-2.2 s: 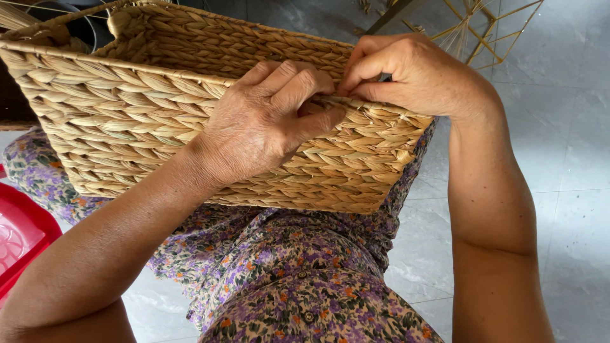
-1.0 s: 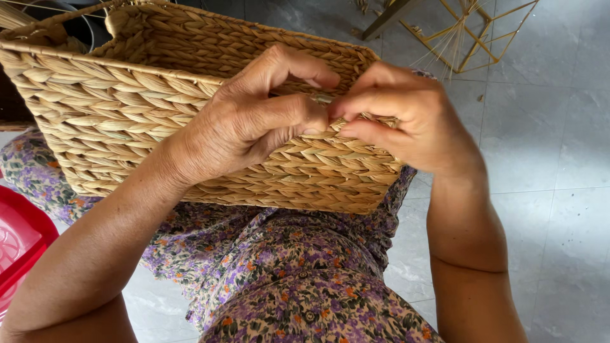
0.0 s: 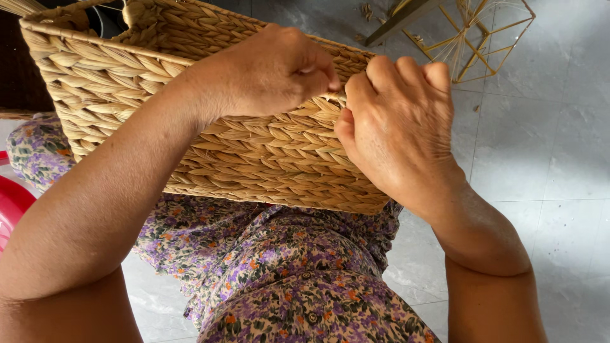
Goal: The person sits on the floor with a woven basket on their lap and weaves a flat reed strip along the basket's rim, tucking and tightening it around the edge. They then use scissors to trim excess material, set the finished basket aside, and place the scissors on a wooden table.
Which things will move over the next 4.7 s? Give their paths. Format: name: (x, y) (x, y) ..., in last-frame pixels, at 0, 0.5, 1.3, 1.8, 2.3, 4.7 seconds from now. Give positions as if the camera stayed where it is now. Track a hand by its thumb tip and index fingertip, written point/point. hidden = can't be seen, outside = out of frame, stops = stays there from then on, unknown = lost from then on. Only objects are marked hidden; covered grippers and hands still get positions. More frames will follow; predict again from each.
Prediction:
rectangular woven basket: (219, 110) (225, 110) (219, 106) (227, 108) (220, 108) (266, 87)
left hand: (322, 83)/(330, 86) (325, 89)/(328, 91) (324, 128)/(298, 122) (337, 146)/(318, 129) (318, 98)/(299, 98) (269, 144)/(259, 143)
right hand: (353, 107)/(366, 107) (355, 104)/(371, 97) (365, 132)/(381, 119) (375, 156)/(384, 120) (401, 147)/(398, 106) unknown

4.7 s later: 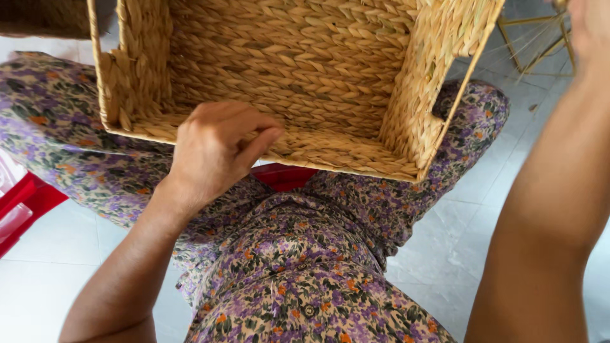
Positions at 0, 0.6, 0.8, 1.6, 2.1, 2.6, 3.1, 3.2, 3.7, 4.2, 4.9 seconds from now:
rectangular woven basket: (286, 71) (267, 81) (271, 82) (272, 85) (272, 86) (276, 81) (287, 81) (283, 76) (290, 65) (284, 43) (300, 54)
metal scissors: hidden (413, 197) (404, 188) (393, 185) (410, 202) (390, 194) (406, 177) (449, 153) (459, 79) (481, 91) (484, 87)
left hand: (279, 135)/(270, 132) (328, 148)/(322, 149) (330, 143)/(327, 141) (338, 142)/(332, 135) (318, 167)/(317, 158) (325, 151)/(321, 143) (245, 86)/(239, 85) (132, 52)/(132, 53) (142, 20)/(146, 8) (105, 21)/outside (123, 29)/(130, 32)

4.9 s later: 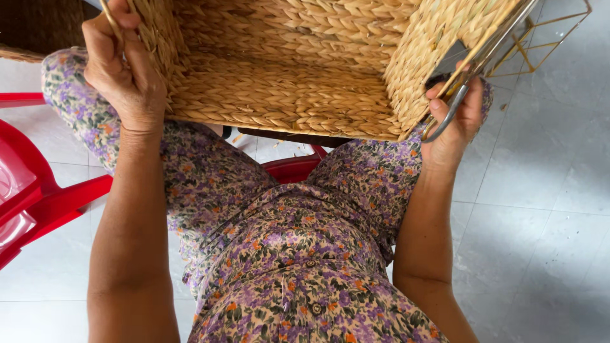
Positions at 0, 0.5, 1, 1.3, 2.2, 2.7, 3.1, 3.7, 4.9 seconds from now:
rectangular woven basket: (295, 48) (288, 54) (288, 60) (287, 62) (304, 53) (313, 46) (308, 49) (305, 54) (303, 53)
metal scissors: (472, 74) (473, 81) (472, 79) (470, 79) (481, 78) (485, 68) stops
left hand: (121, 25)/(128, 27) (133, 46)/(132, 45) (129, 62)/(126, 64) (124, 61)/(118, 48) (160, 80)/(158, 72) (170, 59)/(166, 42) (161, 39)/(157, 36) (249, 103)/(255, 102) (266, 95)/(258, 91)
right hand: (433, 102)/(467, 67) (440, 100)/(470, 69) (439, 105)/(463, 70) (439, 102)/(460, 70) (454, 100)/(472, 63) (457, 92)/(478, 57) stops

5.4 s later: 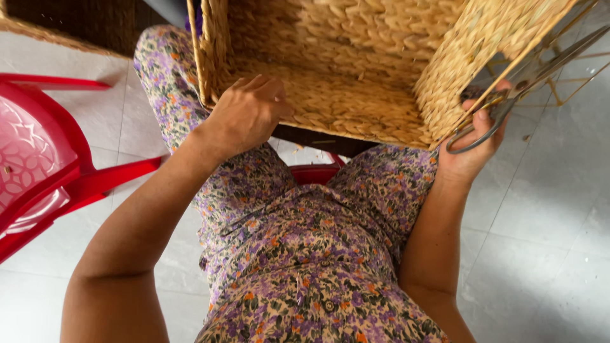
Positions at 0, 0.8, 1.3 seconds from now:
rectangular woven basket: (338, 57) (341, 29) (342, 26)
metal scissors: (510, 95) (482, 91) (492, 89)
left hand: (274, 107)/(281, 109) (199, 0)/outside (196, 13)/outside
right hand: (481, 113)/(504, 83) (455, 110)/(473, 87) (461, 103)/(487, 82)

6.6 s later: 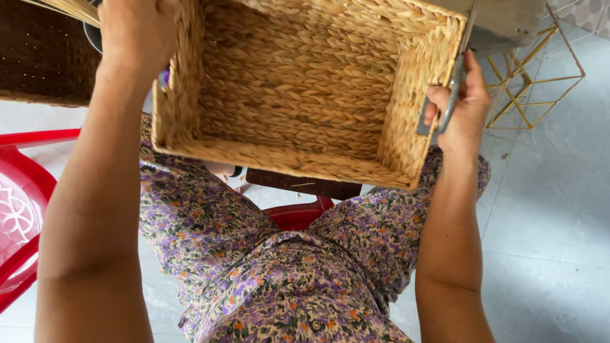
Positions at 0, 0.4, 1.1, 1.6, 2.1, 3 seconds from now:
rectangular woven basket: (300, 88) (316, 109) (322, 99) (320, 101) (314, 104) (313, 101)
metal scissors: (459, 67) (496, 67) (502, 50) (490, 55) (477, 57) (478, 52)
left hand: (163, 2)/outside (182, 62)/(175, 69) (217, 30)/(211, 12) (332, 19)/(316, 3) (309, 16)/(306, 2) (344, 16)/(347, 24)
right hand: (433, 89)/(461, 45) (467, 94)/(481, 59) (477, 70)/(493, 39) (467, 77)/(480, 45) (459, 80)/(472, 51) (460, 74)/(472, 44)

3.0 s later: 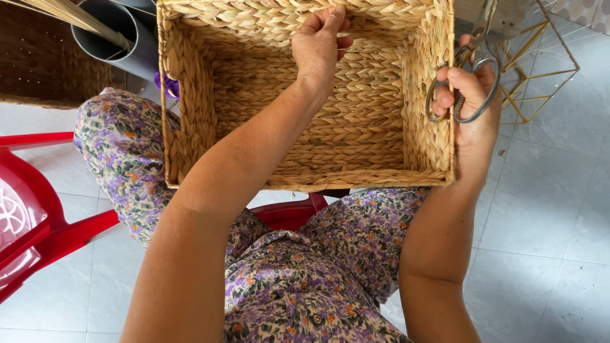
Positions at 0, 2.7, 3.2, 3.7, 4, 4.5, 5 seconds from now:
rectangular woven basket: (307, 97) (312, 96) (312, 96) (318, 92) (326, 86) (360, 74) outside
metal scissors: (474, 50) (478, 52) (479, 50) (480, 44) (480, 46) (518, 52) outside
right hand: (455, 72)/(467, 40) (459, 72)/(470, 42) (461, 72)/(471, 40) (462, 69)/(471, 39) (464, 66)/(471, 44) (502, 64)/(517, 38) outside

